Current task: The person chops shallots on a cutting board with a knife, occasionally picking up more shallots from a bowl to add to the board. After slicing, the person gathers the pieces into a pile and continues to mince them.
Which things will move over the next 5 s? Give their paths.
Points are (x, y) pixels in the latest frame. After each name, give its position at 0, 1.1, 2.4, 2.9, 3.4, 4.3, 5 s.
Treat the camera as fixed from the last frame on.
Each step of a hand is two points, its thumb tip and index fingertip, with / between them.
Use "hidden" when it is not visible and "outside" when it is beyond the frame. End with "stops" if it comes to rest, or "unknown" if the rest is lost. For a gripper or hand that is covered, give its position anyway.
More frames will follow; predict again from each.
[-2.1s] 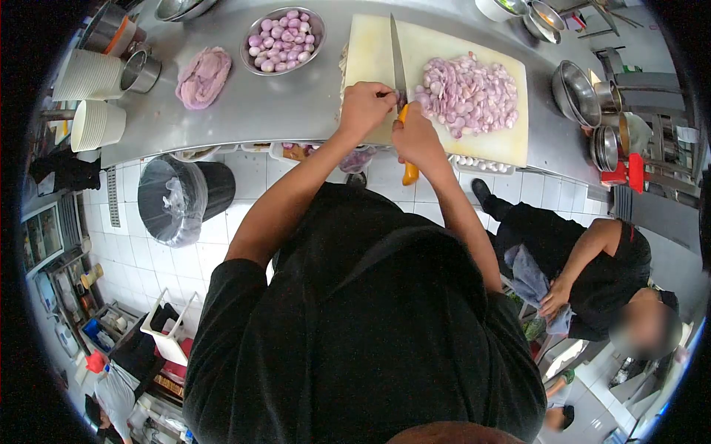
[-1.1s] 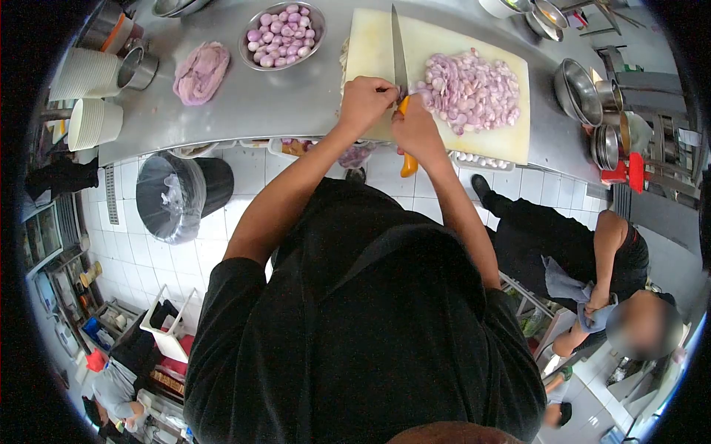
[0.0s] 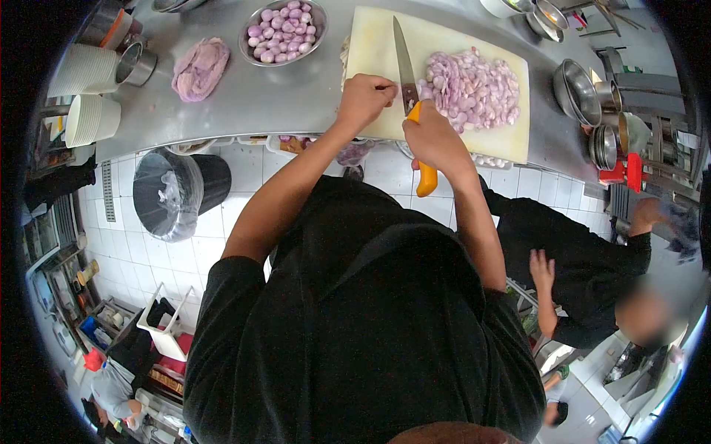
chef's knife with orange handle: (411, 98) (404, 85) (415, 96) (404, 102) (407, 100) (397, 81) (413, 93)
peeled purple shallot: hidden hidden (304, 32) (386, 83) (389, 83) stops
left hand: (393, 89)/(393, 89) (397, 89)/(396, 88) (309, 46)/(308, 33) (386, 88)/(385, 79) (391, 83)/(386, 80) (387, 85)/(384, 78) (392, 88)/(390, 80)
right hand: (409, 122)/(417, 121) (402, 109)/(410, 105) (413, 119)/(424, 113) (403, 124)/(415, 119) (405, 122)/(417, 118) (395, 107)/(404, 101) (409, 113)/(422, 108)

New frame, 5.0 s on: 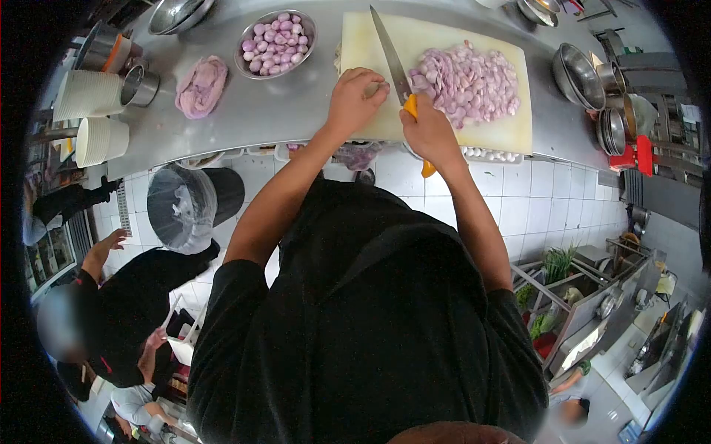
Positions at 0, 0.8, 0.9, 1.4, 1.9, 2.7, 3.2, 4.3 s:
chef's knife with orange handle: (405, 92) (391, 84) (393, 84) (393, 86) (386, 82) (385, 86) (397, 85) (408, 74)
right hand: (404, 112)/(416, 106) (394, 106)/(404, 99) (396, 107)/(405, 99) (395, 109)/(403, 102) (390, 110)/(401, 99) (388, 110)/(398, 99) (403, 105)/(408, 99) (407, 96)/(415, 89)

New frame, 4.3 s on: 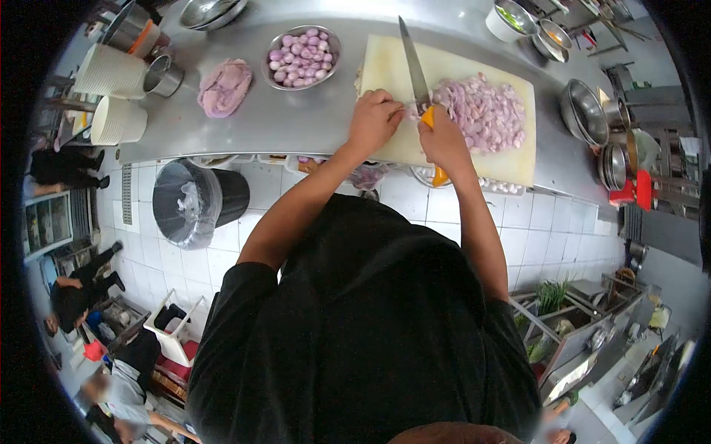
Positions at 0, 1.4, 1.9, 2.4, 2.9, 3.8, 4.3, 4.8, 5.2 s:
chef's knife with orange handle: (423, 102) (435, 118) (433, 124) (419, 128) (410, 121) (416, 126) (417, 118) (418, 121) (410, 116)
pale peeled shallot: hidden (330, 60) (404, 119) stops
left hand: (398, 115)/(401, 108) (336, 68)/(337, 58) (408, 128)/(407, 113) (402, 122)/(400, 115) (399, 121)/(399, 116) (399, 124)/(399, 115) (404, 127)/(406, 114) (401, 119)/(400, 112) (400, 120)/(400, 115)
right hand: (421, 123)/(429, 117) (431, 141)/(443, 133) (428, 145)/(439, 138) (416, 148)/(428, 142) (409, 144)/(419, 137) (416, 146)/(423, 144) (417, 137)/(424, 131) (418, 141)/(429, 136) (410, 135)/(421, 131)

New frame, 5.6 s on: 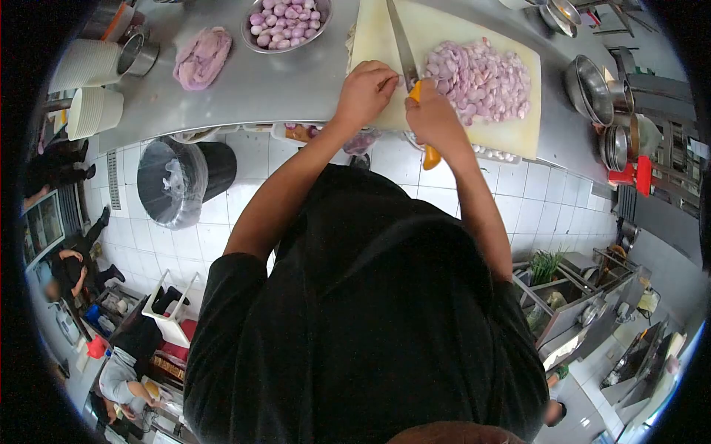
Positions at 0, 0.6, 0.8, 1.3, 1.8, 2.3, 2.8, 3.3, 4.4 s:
left hand: (394, 80)/(394, 74) (393, 82)/(394, 75) (394, 82)/(395, 76) (393, 83)/(394, 76) (393, 81)/(393, 75) (393, 80)/(393, 75) (392, 79)/(391, 74) (391, 77)/(390, 74) (364, 76)/(364, 67)

